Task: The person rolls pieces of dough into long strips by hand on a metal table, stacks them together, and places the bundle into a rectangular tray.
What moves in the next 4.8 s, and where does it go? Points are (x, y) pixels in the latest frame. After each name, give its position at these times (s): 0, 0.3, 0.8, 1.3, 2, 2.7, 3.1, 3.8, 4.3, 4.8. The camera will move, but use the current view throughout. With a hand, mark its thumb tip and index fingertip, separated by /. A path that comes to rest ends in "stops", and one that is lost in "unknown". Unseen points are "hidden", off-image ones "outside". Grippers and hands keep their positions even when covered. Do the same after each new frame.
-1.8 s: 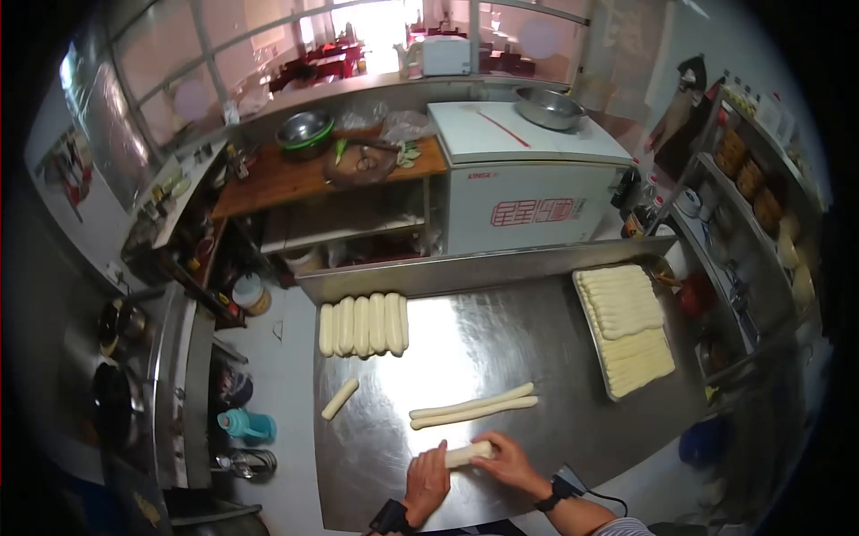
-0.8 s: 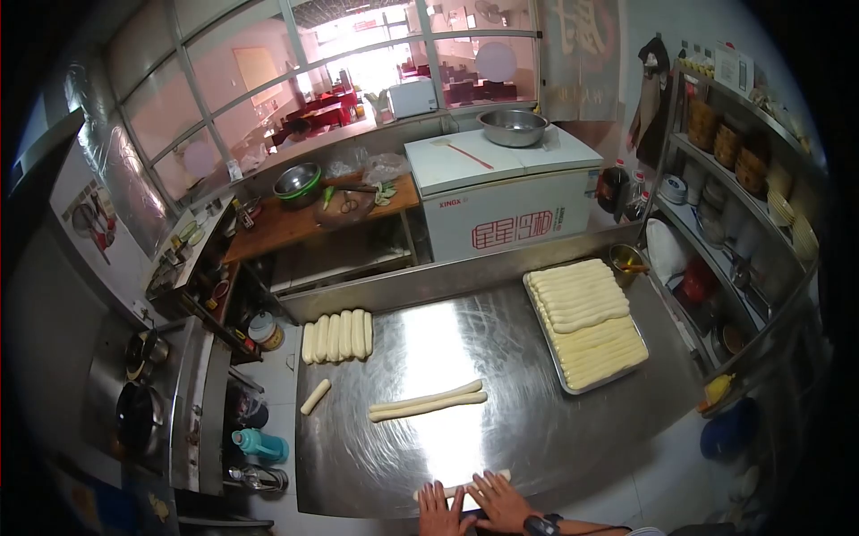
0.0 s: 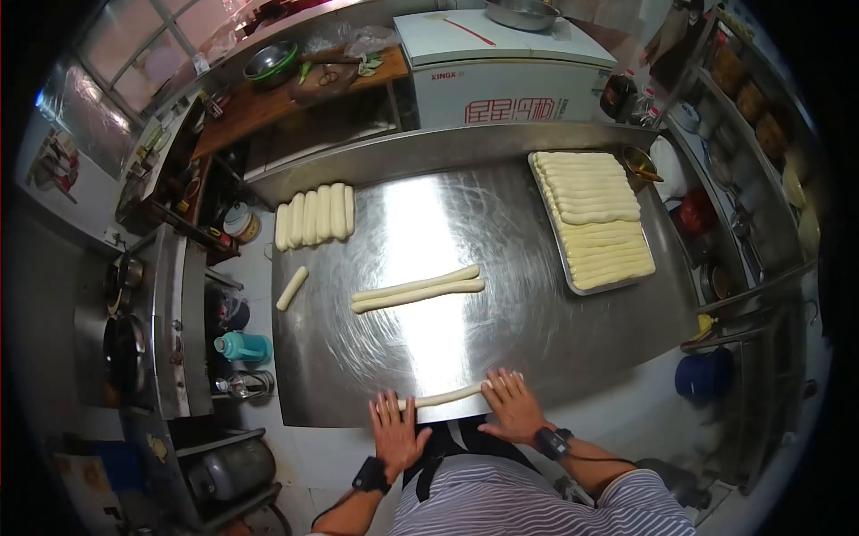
pale dough piece: (448, 397) (438, 355) (415, 302) stops
pale dough piece: (338, 212) (338, 212) (338, 212) (338, 212) (338, 212) (319, 284) (456, 384) (446, 380) (455, 390) (449, 396)
left hand: (428, 418)/(406, 386) (396, 356)/(371, 330) (368, 324)/(362, 315) (360, 312)/(350, 300) (352, 347)/(343, 328) (327, 328)/(301, 306) (417, 395)/(425, 374) (464, 387)/(446, 350) (438, 408)/(430, 377) (425, 421)/(410, 389)
right hand: (477, 418)/(483, 375) (481, 361)/(481, 321) (473, 303)/(476, 287) (477, 291)/(484, 274) (359, 197)/(367, 192) (310, 285)/(308, 266) (467, 383)/(474, 369) (452, 395)/(453, 354) (468, 418)/(475, 374) (475, 413)/(480, 370)

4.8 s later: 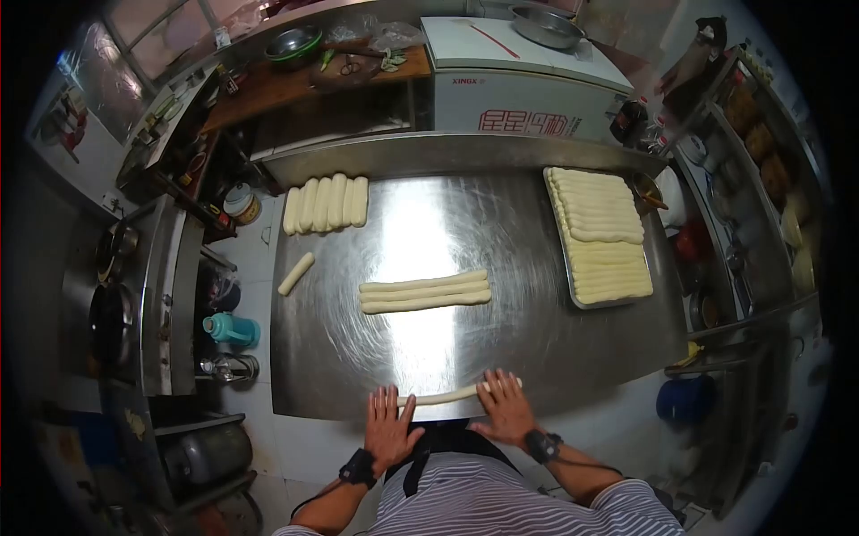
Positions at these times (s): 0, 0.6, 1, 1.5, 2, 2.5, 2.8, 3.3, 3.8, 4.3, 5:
pale dough piece: (446, 397) (433, 334) (428, 319) stops
pale dough piece: (360, 201) (360, 201) (360, 201) (360, 201) (360, 201) (360, 201) (359, 203) (391, 315) (456, 393) (457, 399) (453, 365)
left hand: (421, 420)/(409, 386) (381, 340)/(376, 329) (388, 333)/(370, 304) (424, 318)/(404, 282) (370, 311)/(355, 292) (359, 329)/(350, 309) (342, 343)/(335, 323) (372, 325)/(363, 295) (463, 413)/(442, 373) (468, 428)/(450, 390) (436, 369)/(421, 338)
right hand: (472, 414)/(480, 373) (486, 330)/(488, 318) (482, 315)/(493, 299) (483, 306)/(496, 293) (486, 297)/(494, 288) (384, 197)/(391, 192) (349, 185)/(360, 188) (393, 314)/(398, 292) (463, 412)/(468, 388) (462, 429)/(463, 385) (464, 388)/(475, 347)

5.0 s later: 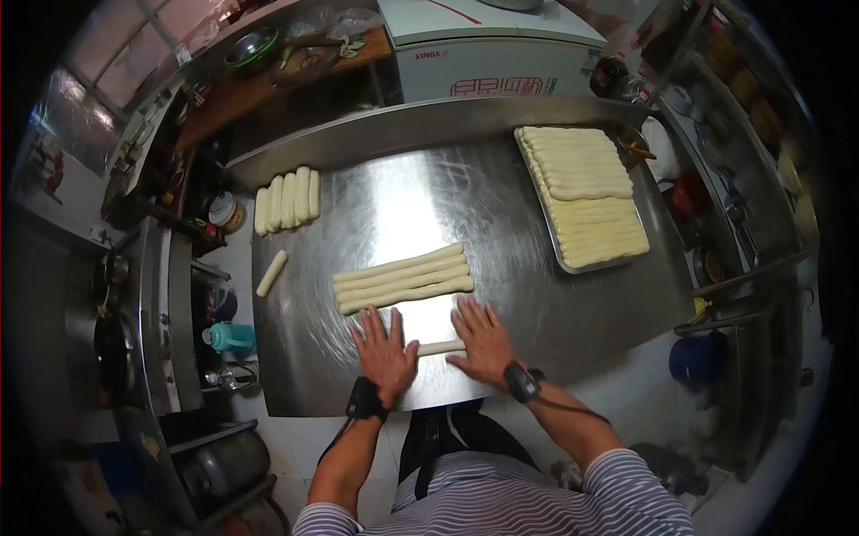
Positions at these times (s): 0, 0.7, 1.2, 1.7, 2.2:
pale dough piece: (438, 348) (422, 345) (408, 309) stops
left hand: (419, 355)/(400, 324) (375, 355)/(370, 338) (356, 322)/(342, 309) (351, 307)/(340, 297) (346, 291)/(337, 283)
right hand: (451, 372)/(458, 327) (475, 333)/(471, 317) (463, 302)/(473, 272) (461, 270)/(470, 268) (457, 259)/(469, 260)

